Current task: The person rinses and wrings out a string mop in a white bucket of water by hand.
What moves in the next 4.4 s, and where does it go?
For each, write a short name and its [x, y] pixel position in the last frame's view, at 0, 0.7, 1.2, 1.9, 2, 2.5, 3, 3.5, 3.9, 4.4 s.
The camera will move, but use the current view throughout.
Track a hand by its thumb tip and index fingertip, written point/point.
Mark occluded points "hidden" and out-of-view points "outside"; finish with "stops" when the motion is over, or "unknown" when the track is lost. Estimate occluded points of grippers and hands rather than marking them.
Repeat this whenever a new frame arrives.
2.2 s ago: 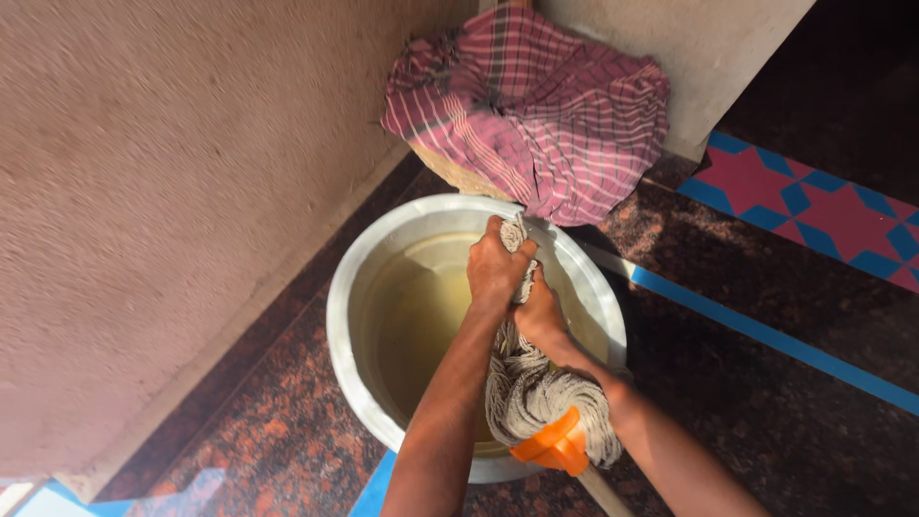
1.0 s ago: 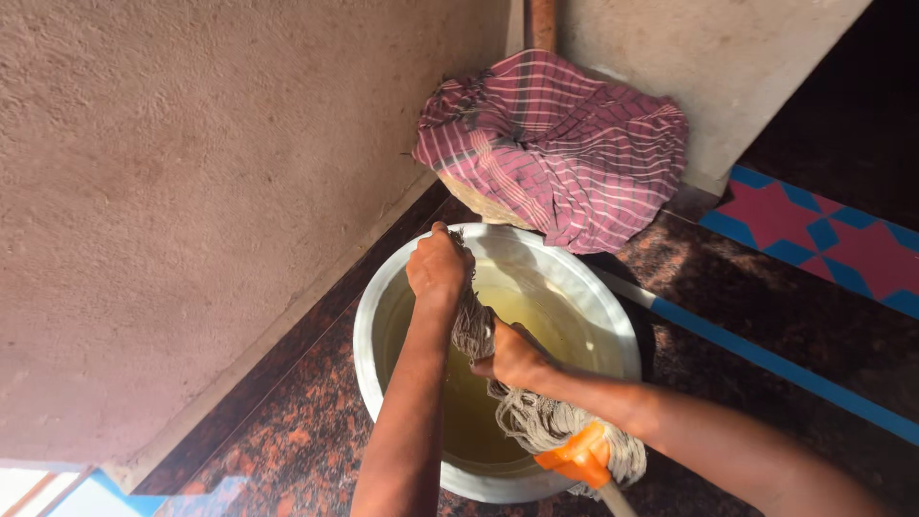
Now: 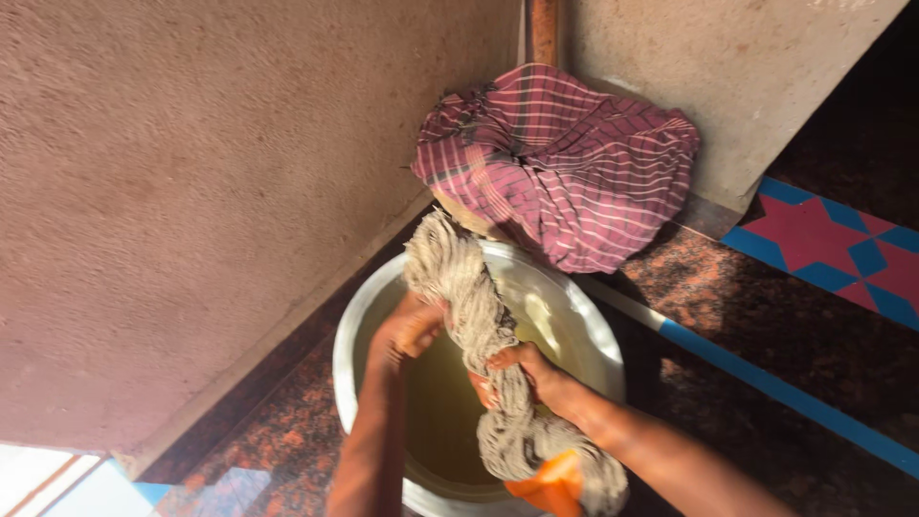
string mop with orange head and wooden handle: [520, 434] [501, 443] [507, 456] [523, 433] [520, 436] [514, 455] [511, 451] [500, 448] [509, 445] [509, 446]
left hand: [443, 300]/[447, 275] [441, 297]/[473, 287] [504, 319]/[510, 290] [517, 289]/[498, 263] [509, 296]/[489, 269] [487, 324]/[462, 302] [505, 350]/[489, 308] [456, 299]/[471, 256] [497, 293]/[496, 283] [484, 294]/[476, 275]
right hand: [495, 363]/[479, 379] [497, 386]/[459, 372] [465, 382]/[473, 371] [481, 347]/[494, 333] [479, 367]/[488, 352] [511, 319]/[506, 316] [483, 303]/[490, 288] [469, 330]/[462, 320] [464, 324]/[473, 298] [476, 337]/[486, 291]

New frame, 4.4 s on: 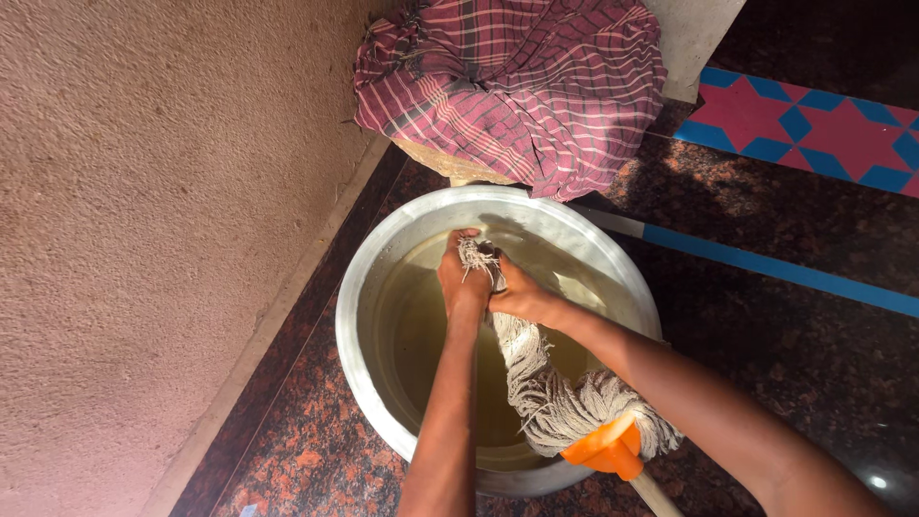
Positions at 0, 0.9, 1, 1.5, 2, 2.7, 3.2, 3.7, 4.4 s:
string mop with orange head and wooden handle: [560, 408] [562, 415] [561, 421] [559, 415] [565, 408] [569, 400] [568, 400] [572, 390] [571, 393]
left hand: [490, 251]/[474, 232] [524, 296]/[515, 288] [520, 289]/[530, 289] [427, 265]/[468, 270] [458, 243]/[467, 271] [462, 224]/[475, 252] [444, 203]/[459, 232] [478, 228]/[483, 218] [529, 242]/[481, 207]
right hand: [488, 301]/[484, 248] [505, 339]/[478, 302] [505, 346]/[473, 315] [497, 331]/[477, 291] [477, 329]/[486, 266] [494, 307]/[495, 240] [547, 316]/[496, 277] [544, 292]/[518, 294] [499, 304]/[516, 261]

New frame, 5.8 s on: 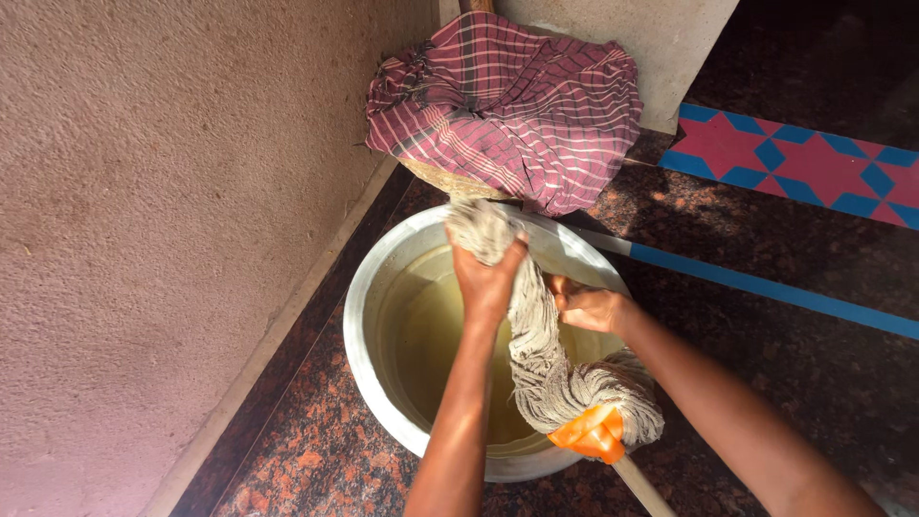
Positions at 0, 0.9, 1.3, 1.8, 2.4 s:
left hand: [522, 235]/[476, 203] [506, 252]/[461, 204] [508, 253]/[471, 198] [511, 250]/[459, 202] [508, 222]/[440, 203]
right hand: [552, 307]/[543, 293] [499, 353]/[495, 319] [492, 348]/[498, 299] [502, 352]/[493, 310] [544, 408]/[563, 314]

